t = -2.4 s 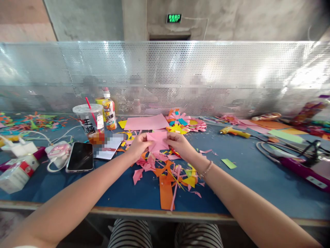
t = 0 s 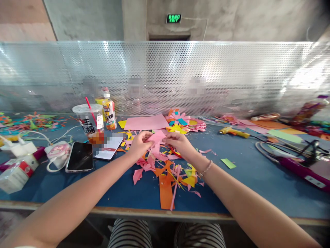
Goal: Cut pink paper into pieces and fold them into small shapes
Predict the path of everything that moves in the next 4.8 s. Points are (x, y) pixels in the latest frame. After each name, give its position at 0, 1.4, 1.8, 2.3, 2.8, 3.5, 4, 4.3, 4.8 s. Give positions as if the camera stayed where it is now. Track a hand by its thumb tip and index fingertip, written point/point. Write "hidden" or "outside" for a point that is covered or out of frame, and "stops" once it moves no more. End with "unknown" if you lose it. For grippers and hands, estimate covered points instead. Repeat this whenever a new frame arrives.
left hand: (154, 142)/(155, 136) (157, 141)/(156, 138) (159, 143)/(156, 139) (159, 143)/(156, 139) (158, 146)/(158, 139) (160, 147)/(160, 139) stops
right hand: (163, 139)/(165, 142) (161, 142)/(162, 137) (161, 143)/(160, 135) (161, 144)/(160, 135) (160, 143)/(159, 140) stops

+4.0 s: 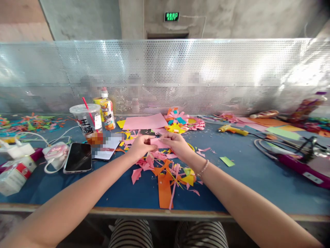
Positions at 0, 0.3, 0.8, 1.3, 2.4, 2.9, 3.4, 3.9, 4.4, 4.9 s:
left hand: (158, 147)/(157, 138) (160, 147)/(157, 139) (158, 147)/(157, 139) (158, 140)/(157, 143) (157, 139)/(156, 143) (149, 135)/(148, 141) (152, 139)/(153, 141) (151, 136)/(151, 138) (153, 137)/(154, 140) (151, 136)/(151, 138)
right hand: (160, 139)/(161, 141) (159, 140)/(160, 140) (159, 141)/(159, 140) (157, 142)/(157, 141) (162, 138)/(165, 138) (173, 129)/(172, 130) (161, 140)/(165, 145) (159, 138)/(163, 140) (162, 135)/(164, 138) (159, 138)/(159, 141)

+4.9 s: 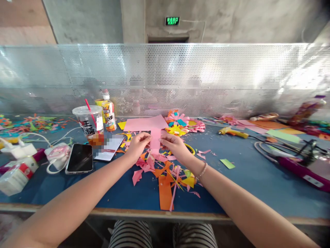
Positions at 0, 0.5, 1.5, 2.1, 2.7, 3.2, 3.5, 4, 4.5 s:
left hand: (152, 137)/(151, 139) (153, 138)/(152, 138) (158, 142)/(157, 140) (155, 142)/(156, 136) (154, 144)/(155, 139) (154, 141)/(153, 140) (158, 144)/(152, 139) stops

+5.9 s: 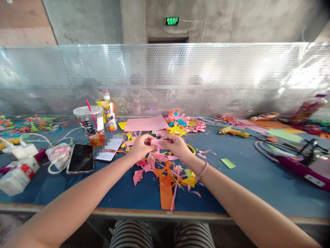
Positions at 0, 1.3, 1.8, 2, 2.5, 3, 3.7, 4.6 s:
small pink paper square: (157, 143) (155, 140) (159, 146) (157, 141) (153, 142) (152, 133) (154, 138) (140, 128)
red and yellow scissors: hidden (177, 151) (176, 148) (175, 147) (174, 145) (175, 142) (177, 132) (161, 141)
left hand: (158, 147)/(154, 140) (151, 136)/(147, 141) (156, 142)/(158, 139) (157, 142)/(156, 138) (152, 137)/(154, 139) (146, 134)/(150, 132) (160, 145)/(154, 141) (145, 129)/(145, 129)
right hand: (159, 141)/(160, 143) (167, 135)/(169, 141) (161, 146)/(160, 140) (159, 144)/(162, 143) (180, 149)/(180, 143) (174, 142)/(177, 144) (160, 141)/(167, 141) (157, 143)/(160, 149)

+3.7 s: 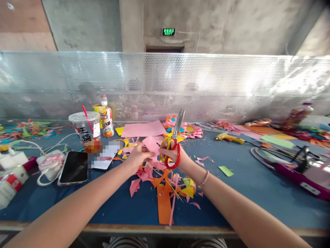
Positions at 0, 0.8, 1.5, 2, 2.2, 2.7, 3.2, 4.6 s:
small pink paper square: (151, 145) (138, 135) (136, 135) (136, 135) (136, 135) (138, 136) (147, 142) (141, 141)
red and yellow scissors: (175, 140) (159, 149) (156, 151) (155, 150) (155, 150) (165, 145) (166, 154) (167, 142)
left hand: (157, 153)/(152, 149) (142, 136)/(142, 136) (145, 138)/(144, 136) (144, 138)/(144, 136) (144, 137)/(144, 136) (145, 139)/(145, 138) (151, 145)/(152, 146) (153, 144)/(153, 146)
right hand: (158, 149)/(164, 149) (155, 151)/(157, 157) (150, 155)/(152, 158) (149, 155)/(152, 160) (149, 155)/(152, 161) (158, 147)/(161, 150) (165, 155)/(169, 155) (158, 149)/(164, 151)

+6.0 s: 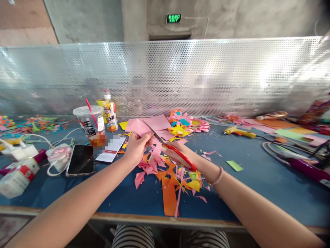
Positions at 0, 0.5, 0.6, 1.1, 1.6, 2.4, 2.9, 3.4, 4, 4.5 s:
small pink paper square: (139, 128) (143, 129) (147, 132) (161, 139) (163, 140) (161, 142) (160, 143) (160, 142) stops
red and yellow scissors: (166, 144) (170, 145) (171, 147) (176, 158) stops
left hand: (153, 133)/(151, 136) (153, 134)/(151, 137) (152, 136)/(152, 138) (160, 146)/(161, 146) (160, 146)/(161, 143) (157, 144)/(159, 139) (157, 144)/(156, 141) (156, 143)/(156, 140) (156, 143)/(154, 141) (150, 139)/(153, 138)
right hand: (162, 149)/(170, 156) (166, 148)/(172, 148) (170, 150)/(175, 149) (162, 143)/(163, 148) (162, 143)/(173, 146) (165, 144)/(164, 141) (166, 142)/(170, 144) (166, 142)/(170, 144) (166, 142)/(171, 142) (169, 141)/(165, 139)

